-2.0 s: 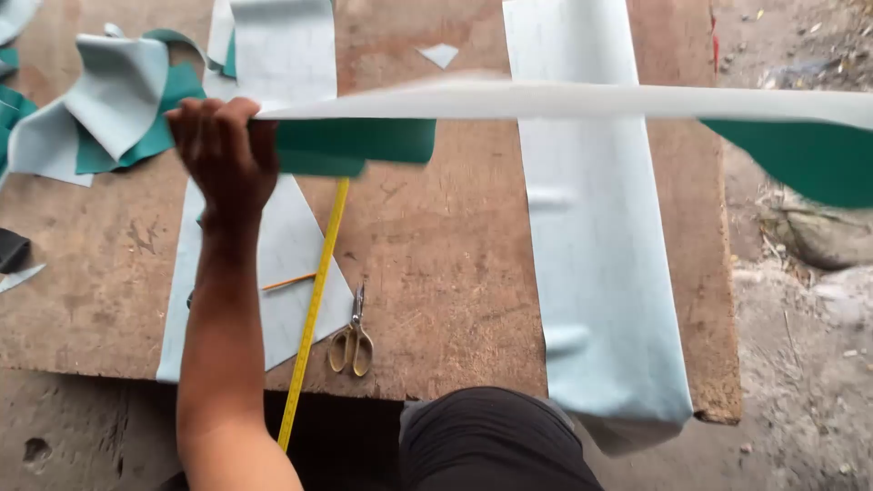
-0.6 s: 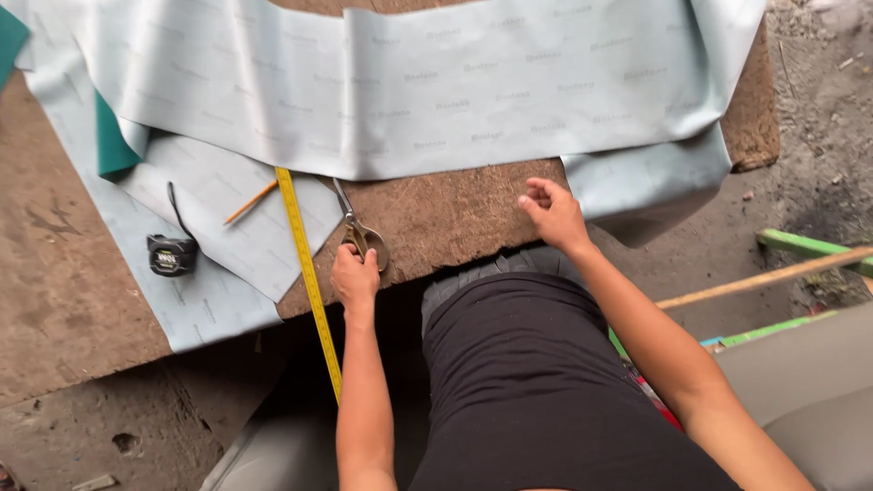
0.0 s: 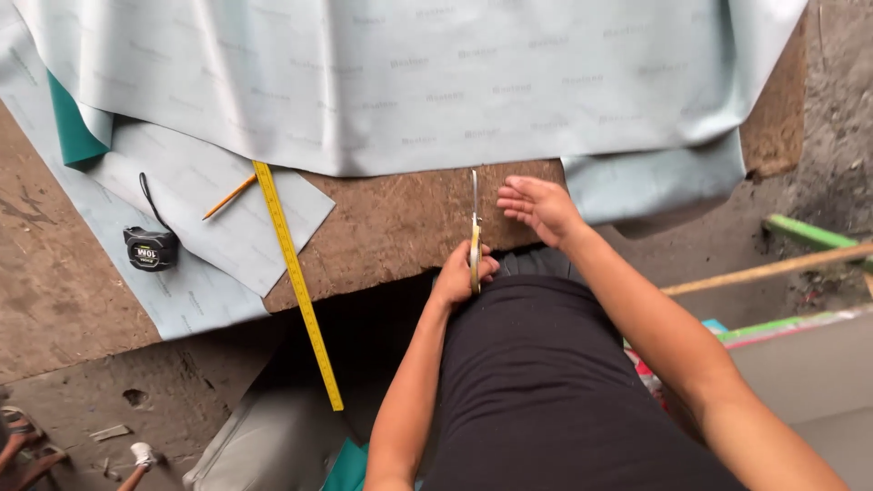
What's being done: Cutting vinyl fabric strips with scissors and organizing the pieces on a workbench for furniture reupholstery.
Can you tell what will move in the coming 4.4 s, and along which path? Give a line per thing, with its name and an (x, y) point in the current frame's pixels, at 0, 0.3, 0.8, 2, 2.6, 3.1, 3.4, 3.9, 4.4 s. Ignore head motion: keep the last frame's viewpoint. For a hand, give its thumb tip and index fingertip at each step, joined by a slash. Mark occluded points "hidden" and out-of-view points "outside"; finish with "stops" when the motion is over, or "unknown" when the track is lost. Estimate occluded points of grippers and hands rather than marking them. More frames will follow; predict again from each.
brass-handled scissors: (475, 235) (481, 220) (483, 215) (484, 208) (485, 207) (485, 194) (485, 194) (483, 184) (488, 194)
left hand: (498, 266)/(489, 252) (503, 251)/(496, 230) (503, 246)/(498, 228) (496, 238)/(496, 218) (498, 237)/(496, 222) (497, 227)/(496, 210) (497, 227)/(496, 212) (499, 216)/(499, 209) (509, 227)/(491, 218)
right hand: (514, 181)/(507, 180) (508, 167)/(499, 174) (488, 159)/(494, 167) (485, 159)/(489, 168) (487, 160)/(492, 168) (491, 157)/(498, 169) (490, 157)/(495, 169) (490, 159)/(494, 170) (499, 151)/(507, 167)

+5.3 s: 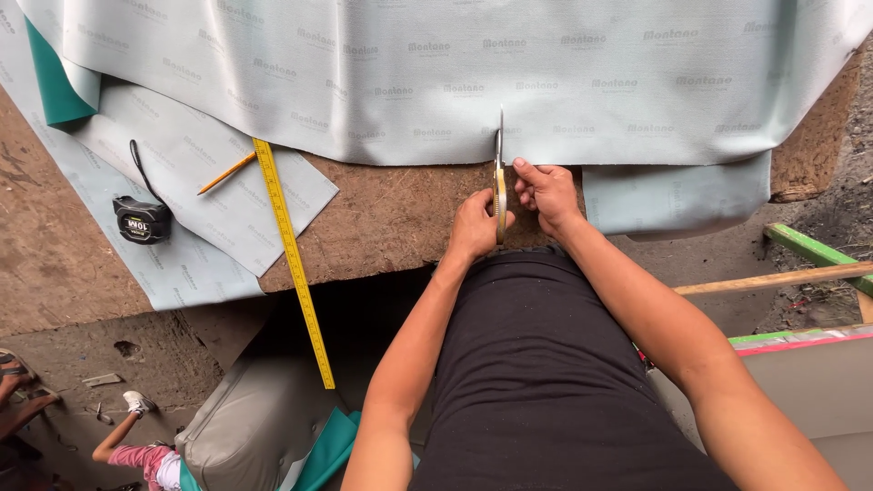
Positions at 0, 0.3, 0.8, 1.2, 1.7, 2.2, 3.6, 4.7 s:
brass-handled scissors: (499, 177) (500, 178) (467, 212) (457, 223) (486, 209) (493, 199) (500, 171) (502, 147)
left hand: (512, 219)/(500, 215) (512, 218)/(500, 216) (468, 248)/(450, 227) (457, 255)/(439, 247) (491, 249)/(493, 232) (506, 231)/(509, 219) (517, 212)/(513, 192) (514, 193)/(512, 177)
right hand: (514, 157)/(518, 182) (515, 156)/(518, 180) (532, 178)/(533, 178) (526, 143)/(542, 94) (514, 136)/(541, 85) (512, 144)/(529, 94) (522, 163)/(518, 137) (523, 162)/(520, 136)

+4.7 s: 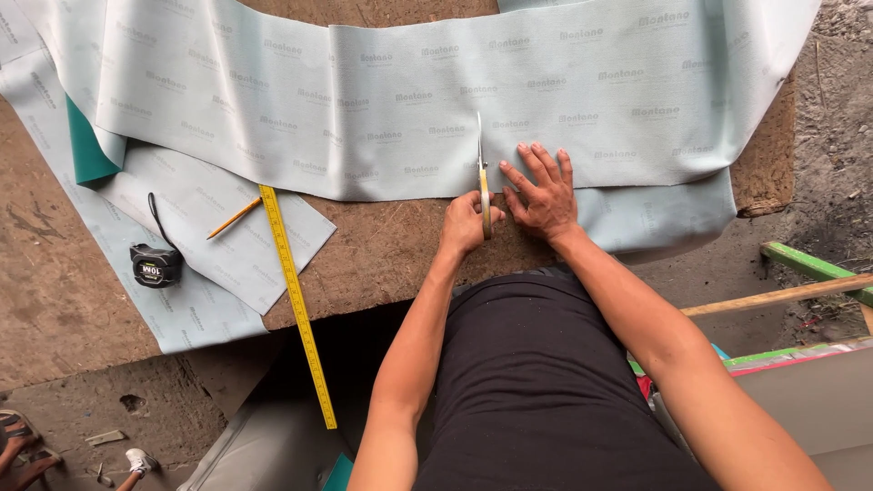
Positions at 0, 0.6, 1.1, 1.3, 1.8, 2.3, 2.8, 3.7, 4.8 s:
brass-handled scissors: (483, 175) (463, 205) (481, 201) (483, 177) (481, 166) (481, 155) (480, 139) (479, 118) (477, 93)
left hand: (497, 215)/(495, 201) (480, 237)/(482, 226) (499, 237)/(493, 224) (506, 217)/(499, 217) (502, 205)/(500, 208) (500, 198)/(495, 199) (499, 181)/(498, 181) (495, 162)/(492, 158) (491, 137)/(490, 134)

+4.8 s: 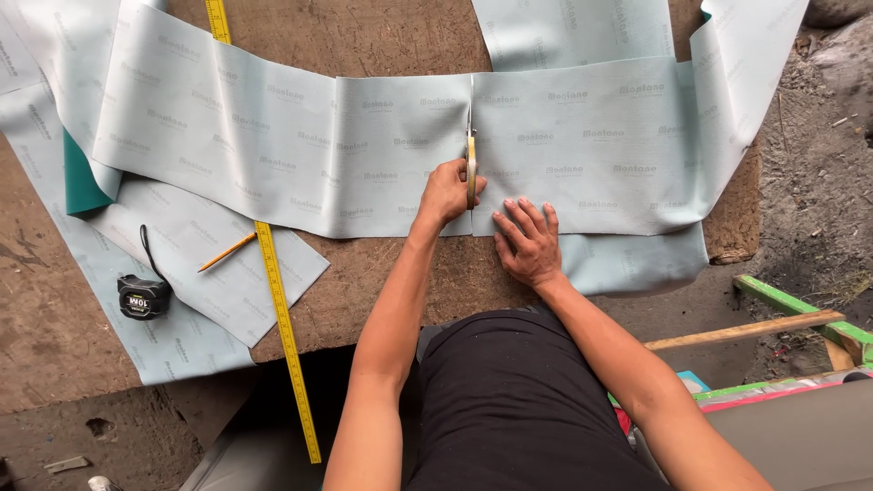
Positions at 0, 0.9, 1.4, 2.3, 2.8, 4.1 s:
brass-handled scissors: (471, 145) (469, 135) (466, 122) (382, 310) (384, 269) (384, 286)
grey and teal vinyl offcut: hidden hidden (641, 146) (672, 159) (632, 286) (386, 204)
left hand: (483, 186)/(482, 182) (485, 177)/(481, 165) (482, 167)/(477, 152) (403, 335)/(390, 331) (390, 314)/(382, 309) (193, 318)/(155, 311)
right hand: (496, 233)/(493, 213) (496, 234)/(493, 212) (497, 234)/(493, 212) (641, 200)/(640, 193) (614, 302)/(628, 282) (442, 186)/(485, 149)

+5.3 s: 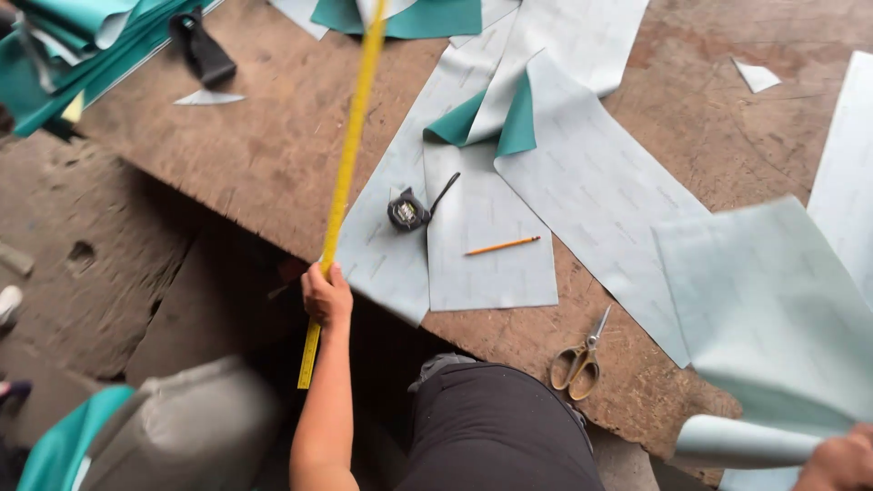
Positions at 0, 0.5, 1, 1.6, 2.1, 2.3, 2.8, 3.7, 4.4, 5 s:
brass-handled scissors: (582, 359) (582, 359) (582, 359) (584, 346) (498, 270) (457, 233) (333, 145) (335, 160) stops
long yellow ruler: (342, 184) (283, 116) stops
black tape measure: (406, 211) (406, 211) (394, 204) (345, 168) (306, 141) stops
orange pencil: (502, 245) (502, 245) (502, 245) (381, 163) (353, 98) stops
grey and teal vinyl offcut: hidden hidden (568, 431) (520, 366) (473, 303) (453, 276) (471, 280) (476, 267) (440, 267) (550, 60)
long grey and teal vinyl strip: (484, 191) (484, 191) (484, 191) (484, 191) (484, 191) (484, 191) (484, 191) (484, 191) (484, 191) (515, 231)
left hand: (335, 266)/(322, 263) (429, 217)/(423, 202) (438, 202)/(434, 204) (367, 154)/(359, 155) (382, 166)/(374, 157) (453, 242)/(465, 213) (353, 173)/(320, 141) (386, 229)/(380, 227) (393, 222)/(379, 235) outside

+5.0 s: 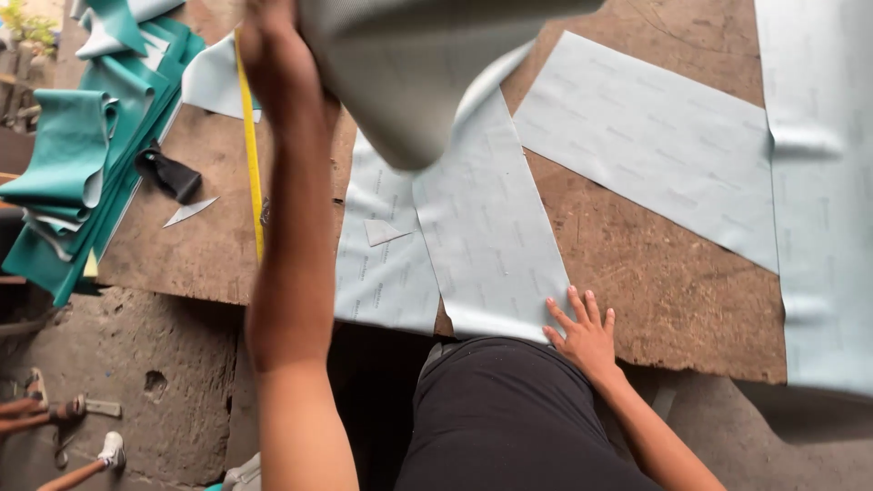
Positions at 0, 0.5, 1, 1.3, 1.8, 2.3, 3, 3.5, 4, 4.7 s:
grey and teal vinyl offcut: (416, 68) (491, 178) (498, 209) (499, 210) (503, 243) (507, 257) (538, 309) (627, 425) (703, 487) (565, 225)
long grey and teal vinyl strip: (488, 218) (546, 303) (556, 300) (558, 297) (555, 338) (458, 125) (496, 160) (550, 300) (585, 357) (537, 174)
left hand: (317, 27)/(333, 32) (464, 268)/(473, 271) (517, 341)/(508, 339) (525, 328)/(498, 305) (468, 310)/(475, 301) (471, 350)/(469, 348) (556, 451)/(564, 423) outside outside (470, 54)/(465, 58)
right hand: (544, 330)/(547, 300) (554, 353)/(605, 359) (548, 349)/(550, 345) (549, 348)/(552, 344) (552, 356)/(550, 354) (586, 368)/(563, 354) (576, 419)/(582, 426) outside outside/(695, 451) (599, 333)/(633, 356)

